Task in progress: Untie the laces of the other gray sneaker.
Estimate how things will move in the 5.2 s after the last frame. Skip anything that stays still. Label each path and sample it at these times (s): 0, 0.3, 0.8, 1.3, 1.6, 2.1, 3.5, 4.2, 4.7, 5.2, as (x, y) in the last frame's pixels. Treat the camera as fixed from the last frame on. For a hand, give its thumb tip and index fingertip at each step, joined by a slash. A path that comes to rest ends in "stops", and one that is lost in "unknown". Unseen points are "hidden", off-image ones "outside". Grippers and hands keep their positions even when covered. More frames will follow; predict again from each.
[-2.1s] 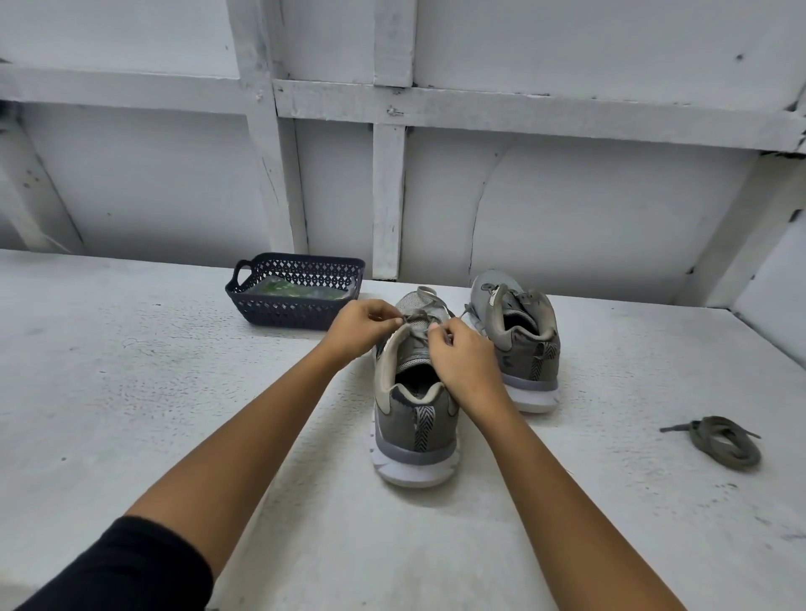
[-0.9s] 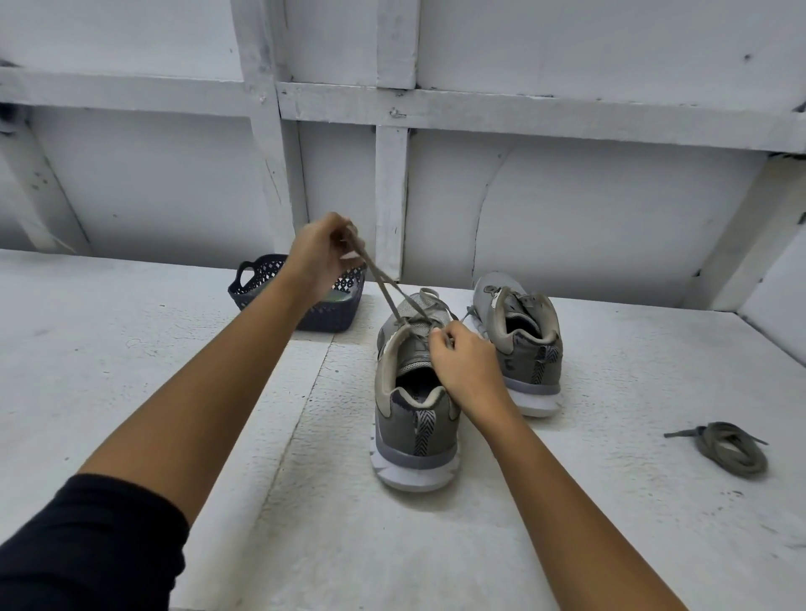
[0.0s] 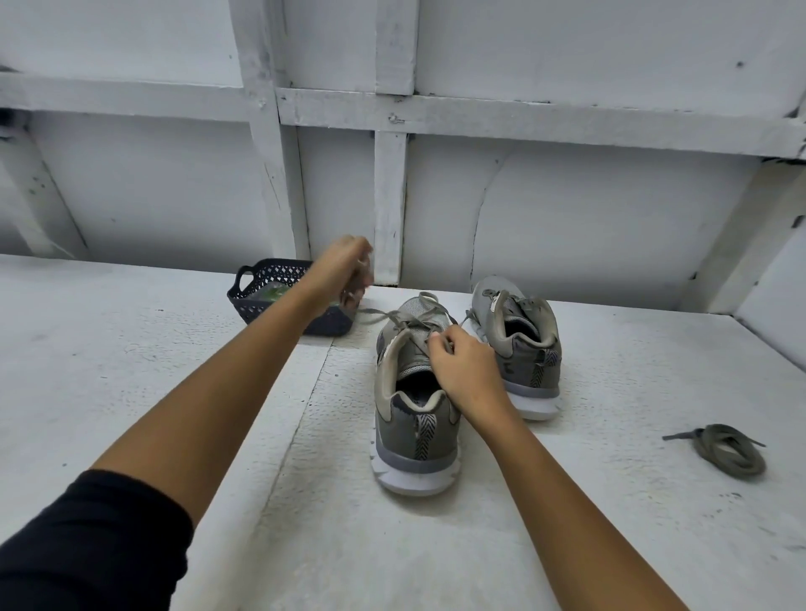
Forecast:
gray shoelace: (378, 314) (380, 344) (372, 324) (415, 321) (416, 316) (429, 307) (431, 311) (435, 316) (454, 299) (448, 321)
left hand: (367, 249)/(371, 264) (395, 318)/(394, 319) (336, 271)/(338, 279) (412, 323)/(412, 322) (409, 323)/(410, 322) (409, 326)/(410, 327) stops
right hand: (436, 329)/(436, 349) (436, 331)/(436, 349) (439, 322)/(434, 344) (442, 318)/(436, 321) (438, 302)/(438, 291) (451, 290)/(447, 290) (441, 321)/(442, 329) (443, 319)/(444, 329) (484, 238)/(473, 253) (452, 290)/(450, 299)

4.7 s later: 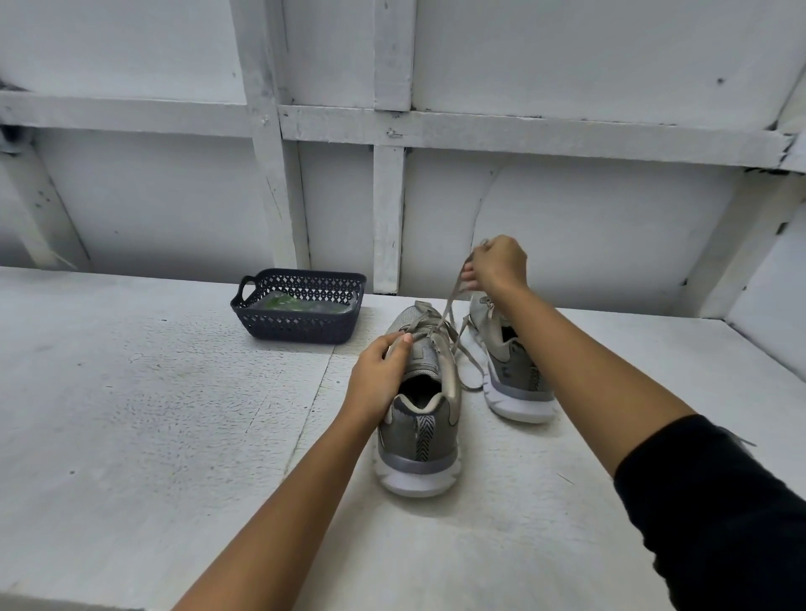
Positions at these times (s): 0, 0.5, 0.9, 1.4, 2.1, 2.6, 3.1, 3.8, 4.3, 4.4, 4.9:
gray shoelace: (452, 306) (446, 327) (447, 333) (427, 324) (414, 298) (413, 307) (427, 324) (424, 324) (399, 309) (400, 309) (411, 317)
left hand: (406, 334)/(409, 334) (405, 334)/(408, 335) (389, 319)/(409, 338) (402, 323)/(401, 332) (402, 250)/(385, 275) (400, 269)/(403, 282) (412, 324)/(399, 340) (416, 319)/(404, 335) (386, 247)/(393, 262) (405, 282)/(395, 310) (385, 291)/(393, 300)
right hand: (480, 246)/(471, 261) (451, 297)/(448, 306) (450, 290)/(448, 306) (433, 336)/(442, 362) (434, 334)/(435, 363) (435, 335)/(439, 362) (432, 337)/(430, 361) (432, 336)/(434, 364) (433, 335)/(440, 363) (432, 337)/(441, 366) (429, 339)/(435, 368)

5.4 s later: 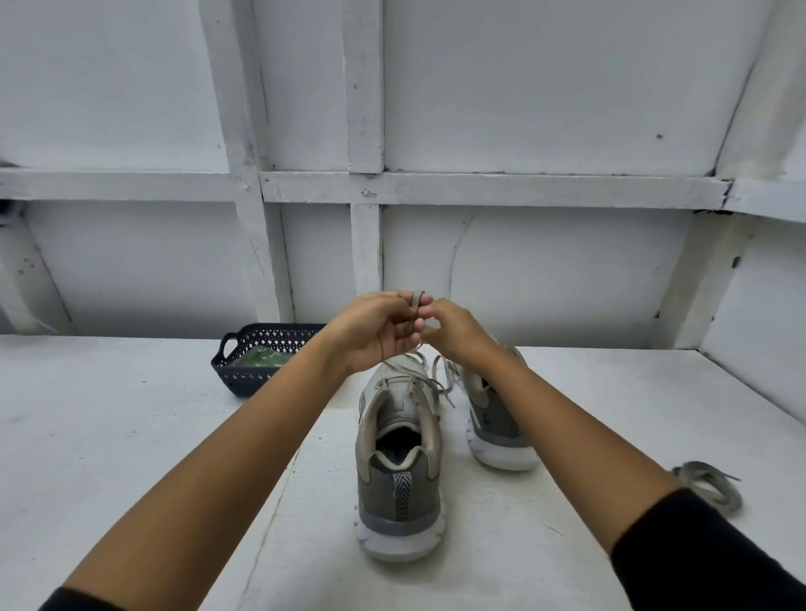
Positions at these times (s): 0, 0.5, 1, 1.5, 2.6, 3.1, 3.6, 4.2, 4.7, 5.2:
gray shoelace: (417, 315) (440, 355) (439, 280) (422, 288) (401, 273) (412, 305) (402, 286) (432, 288) (440, 337) (421, 300)
left hand: (415, 310)/(432, 302) (455, 281)/(470, 294) (430, 296)/(457, 300) (414, 255)/(446, 255) (351, 229)/(419, 246) (388, 262)/(435, 299) (367, 234)/(425, 264) (385, 232)/(462, 270) (420, 272)/(470, 340) (372, 246)/(445, 279)
right hand: (413, 323)/(410, 315) (436, 318)/(426, 323) (450, 245)/(452, 259) (431, 316)/(428, 345) (434, 318)/(434, 347) (430, 262)/(431, 281) (426, 313)/(425, 348) (448, 317)/(446, 341) (449, 270)/(456, 297) (436, 333)/(435, 372)

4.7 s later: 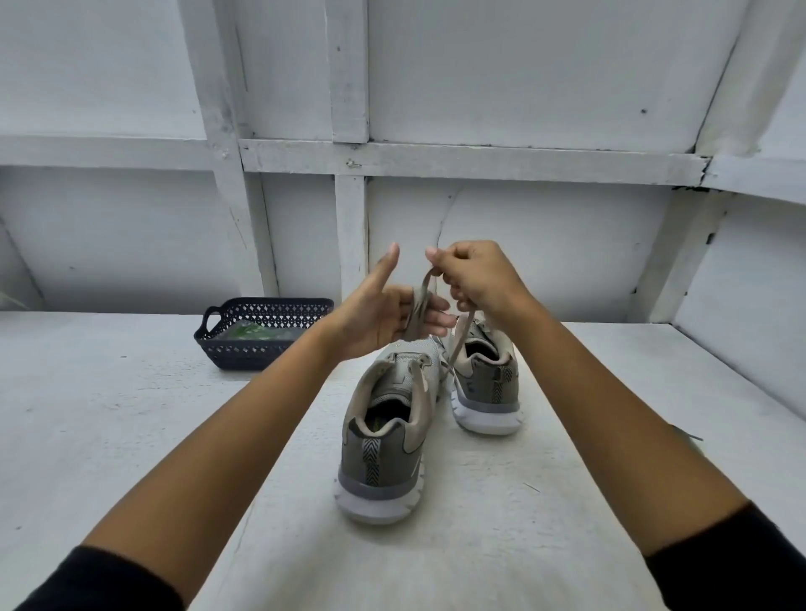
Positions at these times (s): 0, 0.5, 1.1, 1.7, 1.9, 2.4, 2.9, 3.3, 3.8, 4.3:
gray shoelace: (418, 311) (399, 275) (422, 298) (414, 317) (425, 318) (425, 324) (463, 342) (550, 346) (669, 424) (668, 438)
left hand: (398, 247)/(448, 314) (350, 221)/(423, 255) (380, 232)/(460, 290) (403, 263)/(445, 315) (431, 280)/(453, 316) (432, 289)/(444, 317) (477, 294)/(471, 329) (556, 322)/(557, 341) (663, 407)/(657, 420) (637, 400)/(632, 415)
right hand: (427, 246)/(434, 272) (414, 308)/(414, 346) (433, 291)/(438, 301) (425, 263)/(430, 289) (433, 248)/(442, 272) (444, 292)/(434, 320) (472, 315)/(459, 332) (571, 326)/(553, 337) (686, 402)/(680, 410) (688, 415)/(681, 418)

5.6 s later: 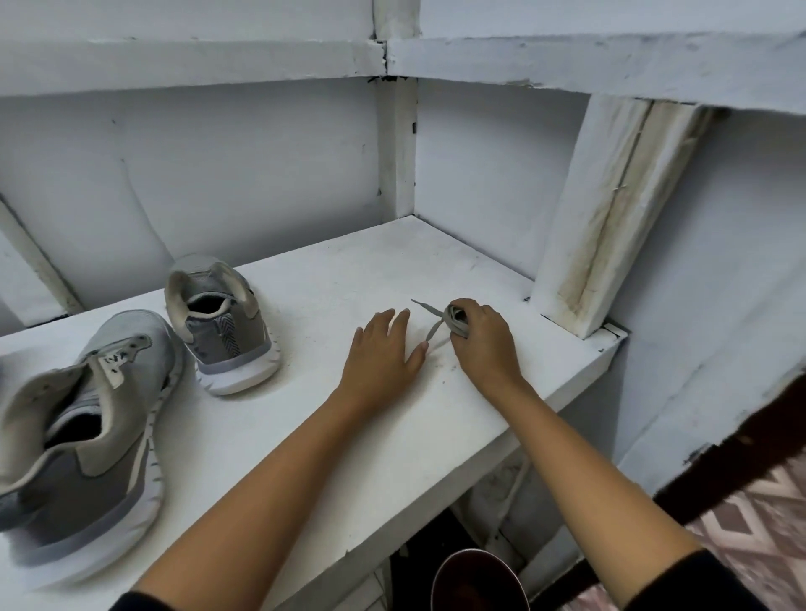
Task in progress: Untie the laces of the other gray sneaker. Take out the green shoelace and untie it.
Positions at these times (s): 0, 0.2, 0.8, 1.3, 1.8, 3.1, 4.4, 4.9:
gray shoelace: (457, 317) (502, 347) (630, 542) (576, 575) (525, 606) hidden hidden hidden
coiled gray shoelace: (457, 326) (501, 359) (631, 562) (576, 587) outside hidden hidden hidden
left hand: (421, 340)/(401, 307) (463, 373)/(441, 335) (562, 586)/(554, 517) (532, 584)/(522, 519) outside/(496, 566) (589, 585)/(575, 516) (175, 332)/(150, 303) outside
right hand: (460, 330)/(452, 307) (502, 361)/(494, 336) (619, 554)/(622, 506) (565, 594)/(577, 557) outside/(529, 587) (617, 565)/(633, 523) (210, 319)/(216, 281) outside

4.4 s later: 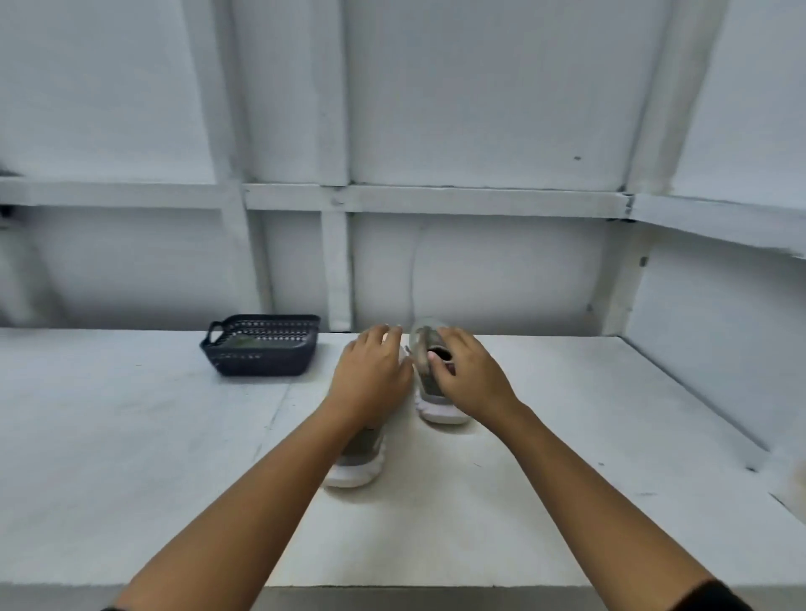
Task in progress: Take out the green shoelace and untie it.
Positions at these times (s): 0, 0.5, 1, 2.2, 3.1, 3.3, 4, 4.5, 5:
clear plastic bag of green shoelaces: (258, 341) (258, 341) (205, 329) (255, 302) (295, 308) (312, 286) (334, 291) (328, 289) (324, 290)
left hand: (407, 355)/(395, 335) (271, 314)/(269, 318) (277, 330)/(265, 341) (295, 281)/(294, 280) (323, 278)/(330, 287) (287, 281)/(291, 293) (326, 289)/(326, 290) (330, 290)/(333, 292) (302, 295)/(307, 299)
right hand: (428, 353)/(434, 332) (294, 330)/(302, 316) (287, 333)/(287, 342) (294, 273)/(292, 284) (343, 302)/(325, 292) (353, 291)/(331, 269) (355, 308)/(357, 311) (330, 309)/(341, 310) (370, 302)/(367, 305)

